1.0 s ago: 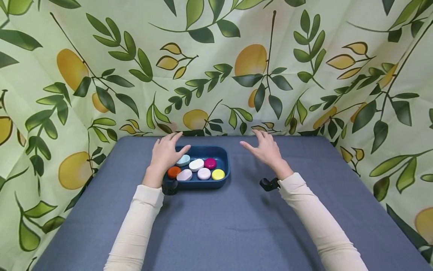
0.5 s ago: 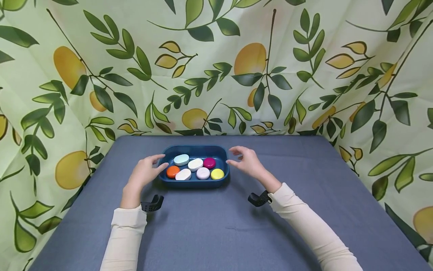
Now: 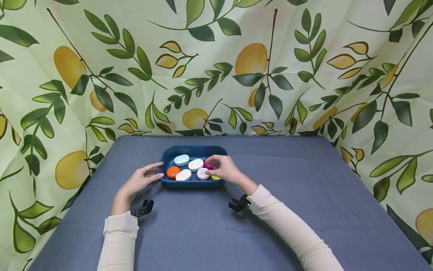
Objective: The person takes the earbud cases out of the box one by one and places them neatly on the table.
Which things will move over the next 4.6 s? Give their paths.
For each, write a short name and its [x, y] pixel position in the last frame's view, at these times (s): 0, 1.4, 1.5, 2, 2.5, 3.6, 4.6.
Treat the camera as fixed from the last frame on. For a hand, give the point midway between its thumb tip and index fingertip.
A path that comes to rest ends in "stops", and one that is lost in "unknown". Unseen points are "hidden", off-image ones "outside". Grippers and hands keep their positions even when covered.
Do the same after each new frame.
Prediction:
pale pink oval earbud case: [183, 175] [183, 176] [184, 175] [202, 159] [234, 152] [236, 162] [236, 162]
right hand: [207, 169] [185, 176] [185, 176] [206, 161] [238, 154] [238, 164] [214, 165]

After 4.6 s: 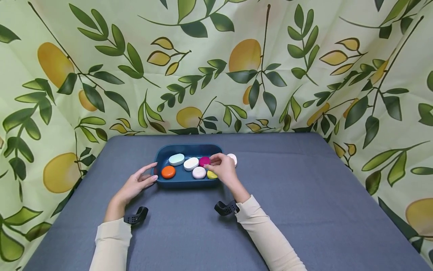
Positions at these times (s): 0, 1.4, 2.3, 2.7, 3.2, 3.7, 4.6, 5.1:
pale pink round earbud case: [199, 172] [199, 173] [212, 165] [227, 163] [236, 170] [234, 174] stops
right hand: [209, 164] [198, 173] [212, 166] [228, 164] [237, 170] [235, 176] [236, 175] [233, 170]

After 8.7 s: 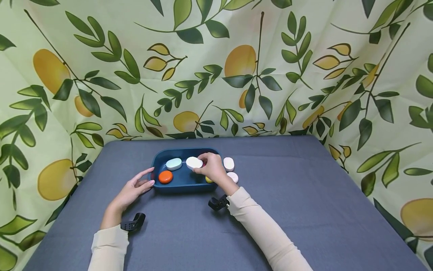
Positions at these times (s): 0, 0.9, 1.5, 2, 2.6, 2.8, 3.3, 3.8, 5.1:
white oval earbud case: [194, 163] [228, 155] [241, 159] [241, 162] stops
right hand: [197, 166] [231, 158] [243, 163] [243, 165] [243, 166] [244, 163] [230, 160] [212, 160] [203, 164]

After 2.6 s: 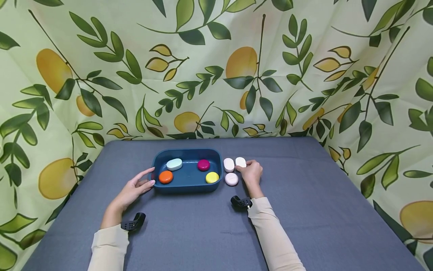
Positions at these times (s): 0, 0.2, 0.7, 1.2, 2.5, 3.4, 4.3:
magenta round earbud case: [203, 165] [203, 165] [203, 165] [203, 165] [202, 165] [201, 160] [214, 159]
right hand: [243, 166] [244, 164] [230, 160] [212, 161] [203, 164] [201, 161] [215, 161]

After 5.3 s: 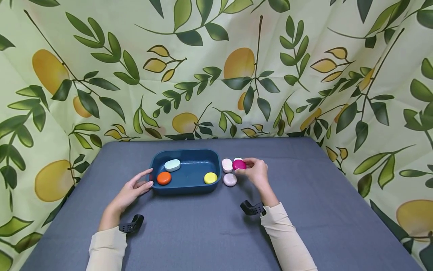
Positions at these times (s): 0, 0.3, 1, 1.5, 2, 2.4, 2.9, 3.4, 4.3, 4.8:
magenta round earbud case: [239, 166] [242, 168] [243, 177] stops
right hand: [242, 167] [245, 170] [246, 180] [245, 180] [246, 172] [232, 165] [198, 171] [180, 171] [173, 166] [173, 167]

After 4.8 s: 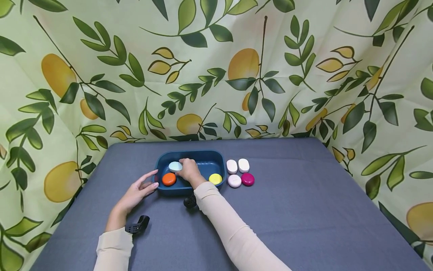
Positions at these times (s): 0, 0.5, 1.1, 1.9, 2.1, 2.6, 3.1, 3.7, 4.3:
light blue oval earbud case: [176, 166] [177, 167] [179, 166] [211, 160] [220, 158] [238, 158] [252, 160] [258, 164] [257, 164]
right hand: [178, 168] [178, 168] [181, 169] [215, 163] [223, 162] [242, 161] [256, 163] [262, 167] [261, 167]

